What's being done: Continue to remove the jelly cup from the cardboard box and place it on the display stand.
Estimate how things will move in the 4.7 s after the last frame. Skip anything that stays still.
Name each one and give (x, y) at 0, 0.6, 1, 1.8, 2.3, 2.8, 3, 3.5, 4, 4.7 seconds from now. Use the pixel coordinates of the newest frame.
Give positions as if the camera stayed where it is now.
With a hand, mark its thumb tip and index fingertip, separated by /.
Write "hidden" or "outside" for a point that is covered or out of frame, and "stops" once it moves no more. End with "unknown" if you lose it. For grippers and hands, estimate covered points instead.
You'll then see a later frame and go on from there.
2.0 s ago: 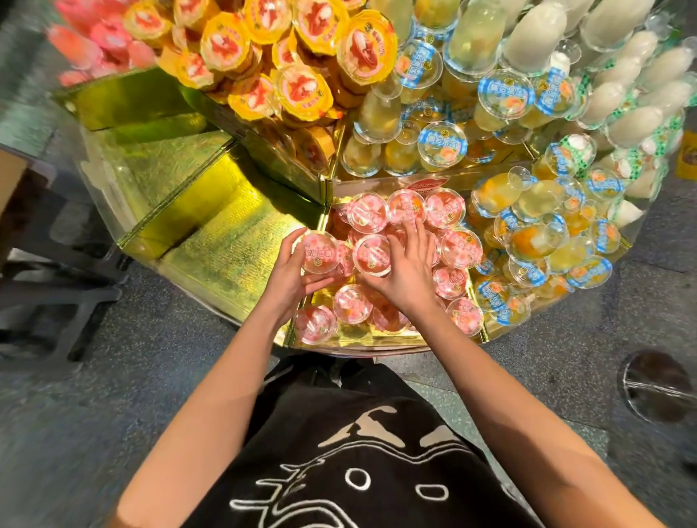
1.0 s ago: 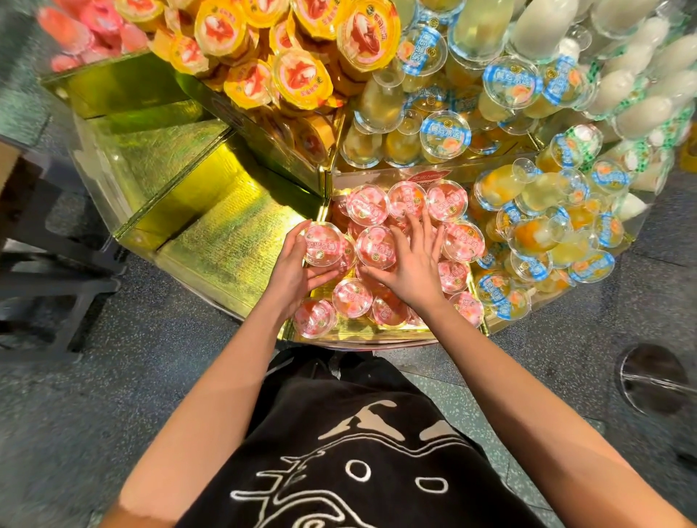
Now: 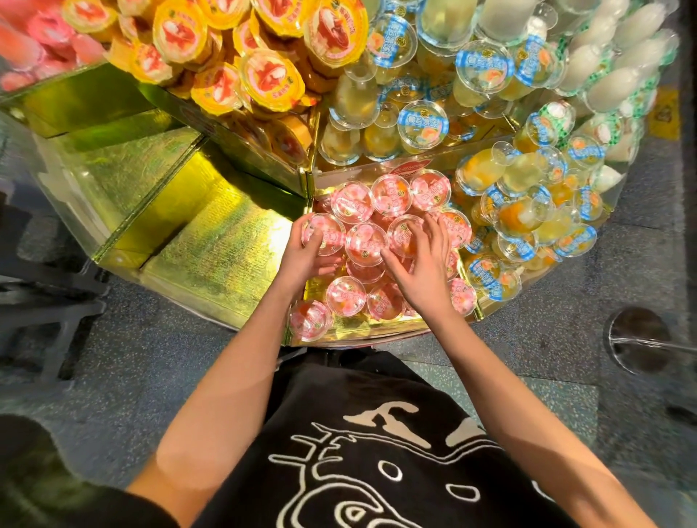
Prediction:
left hand: (323, 230)/(315, 215) (323, 237)/(310, 217) (320, 245)/(311, 229) (321, 242)/(312, 226) (282, 240)/(268, 222) (88, 281)/(62, 256) outside outside outside outside
right hand: (385, 248)/(406, 224) (383, 245)/(404, 222) (383, 247)/(403, 223) (387, 250)/(404, 225) (364, 236)/(386, 212) (147, 253)/(161, 219) (3, 290)/(15, 255) outside outside outside

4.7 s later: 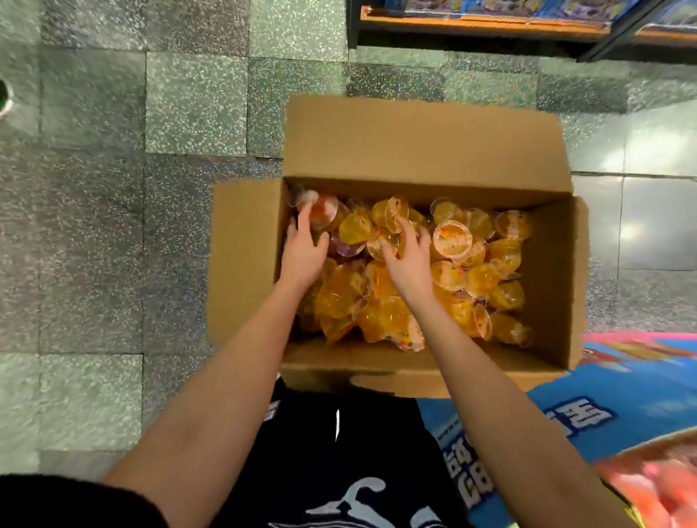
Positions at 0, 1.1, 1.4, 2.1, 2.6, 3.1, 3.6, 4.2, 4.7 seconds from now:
pink jelly cup with red and white filling: (319, 209) (325, 213) (332, 214) (334, 215) (391, 255) (572, 455) outside outside outside
orange jelly cup: hidden (355, 213) (360, 218) (368, 223) (441, 289) (565, 509) outside outside outside
orange jelly cup: (391, 213) (386, 211) (388, 211) (394, 213) (480, 261) outside outside outside outside
left hand: (327, 232)/(311, 201) (355, 215)/(314, 197) (359, 218)/(317, 200) (362, 218)/(321, 198) (433, 273)/(383, 229) (590, 513)/(597, 435) outside outside outside
right hand: (382, 237)/(398, 214) (370, 212)/(399, 205) (381, 214)/(399, 205) (391, 219)/(405, 206) (473, 275)/(491, 245) outside outside outside outside

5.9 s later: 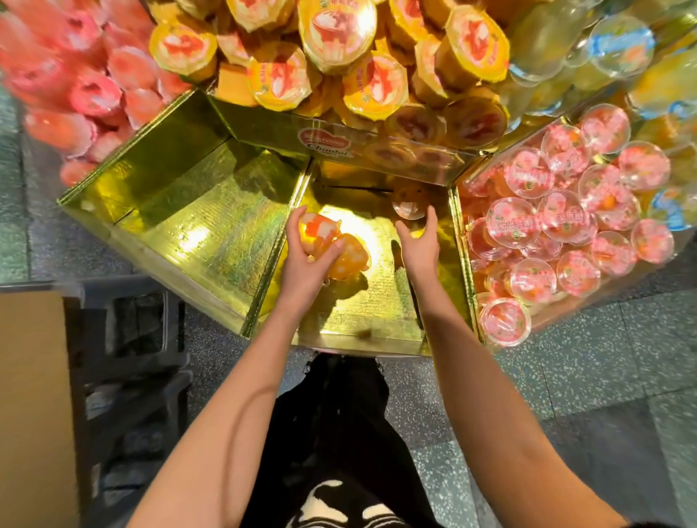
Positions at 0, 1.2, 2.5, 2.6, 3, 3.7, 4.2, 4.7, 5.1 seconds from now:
pink jelly cup with red and white filling: (318, 233) (314, 237) (331, 257) (354, 266) (503, 300) (672, 224) (666, 207) (677, 204) (664, 190)
orange jelly cup: (347, 257) (371, 211) (373, 198) stops
left hand: (342, 243)/(309, 208) (333, 242)/(314, 211) (343, 248)/(334, 228) (366, 253)/(358, 237) (515, 281)/(502, 246) outside/(673, 201) (674, 232)/(653, 195) (678, 229)/(657, 186) (674, 226)/(662, 179)
right hand: (400, 223)/(428, 209) (360, 232)/(371, 211) (388, 272)/(401, 240) (398, 279)/(412, 251) (502, 307)/(529, 280) (684, 232)/(683, 212) (686, 212)/(675, 193) (692, 209)/(689, 191) outside

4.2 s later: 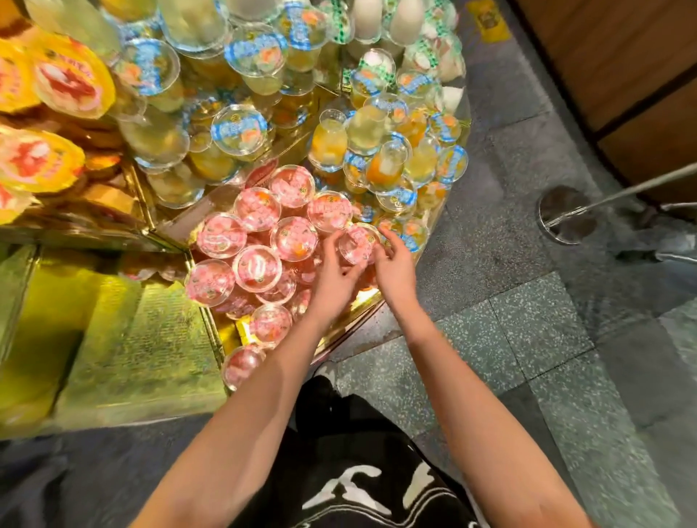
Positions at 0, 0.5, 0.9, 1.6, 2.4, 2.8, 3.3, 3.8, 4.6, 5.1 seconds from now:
pink jelly cup with red and white filling: (358, 244) (359, 242) (340, 243) stops
left hand: (364, 265)/(345, 235) (360, 264)/(339, 229) (311, 272)/(294, 234) outside outside outside outside outside outside outside
right hand: (373, 245)/(375, 228) (367, 244)/(378, 227) (362, 255)/(380, 235) outside outside outside outside outside outside outside

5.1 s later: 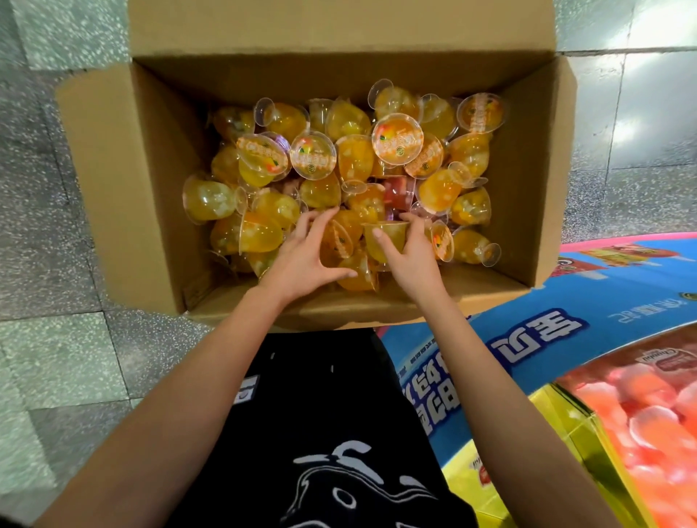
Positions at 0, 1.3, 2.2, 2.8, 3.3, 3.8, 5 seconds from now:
yellow jelly cup: (387, 242) (395, 244) outside outside outside outside outside
orange jelly cup: (339, 237) (348, 234) (534, 424) outside outside outside outside
orange jelly cup: (357, 270) (359, 280) (471, 455) outside outside outside outside
left hand: (358, 266)/(331, 206) (353, 234)/(339, 209) (552, 458)/(581, 432) outside outside outside outside
right hand: (376, 227)/(401, 213) (404, 224)/(421, 215) outside outside outside outside outside

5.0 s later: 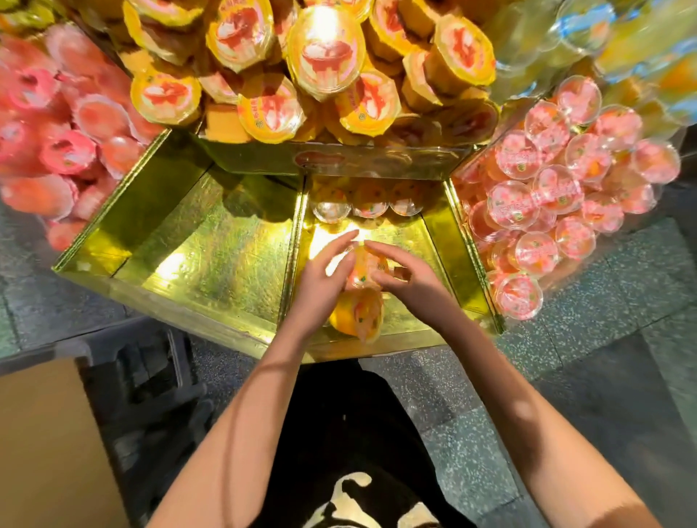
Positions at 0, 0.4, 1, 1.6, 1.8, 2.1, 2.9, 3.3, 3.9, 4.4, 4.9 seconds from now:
orange jelly cup: (365, 267) (411, 244) (423, 233) (424, 234) (424, 234) (423, 233) (425, 237) (425, 237) (425, 237) hidden hidden
orange jelly cup: (357, 314) (363, 278) (364, 267) (389, 239) (386, 247) (383, 238) (388, 238) (388, 238) (388, 238) hidden hidden
left hand: (355, 250)/(360, 230) (334, 234)/(362, 242) (356, 227)/(371, 241) (408, 251)/(384, 221) (400, 263)/(378, 232) (396, 255)/(381, 225) (386, 250)/(373, 218) (264, 271)/(241, 238) outside outside outside
right hand: (374, 273)/(366, 246) (414, 252)/(419, 233) (409, 241)/(437, 224) (426, 257)/(446, 247) (423, 259)/(445, 251) (413, 252)/(430, 241) (423, 257)/(452, 236) (310, 258)/(331, 216) outside outside outside

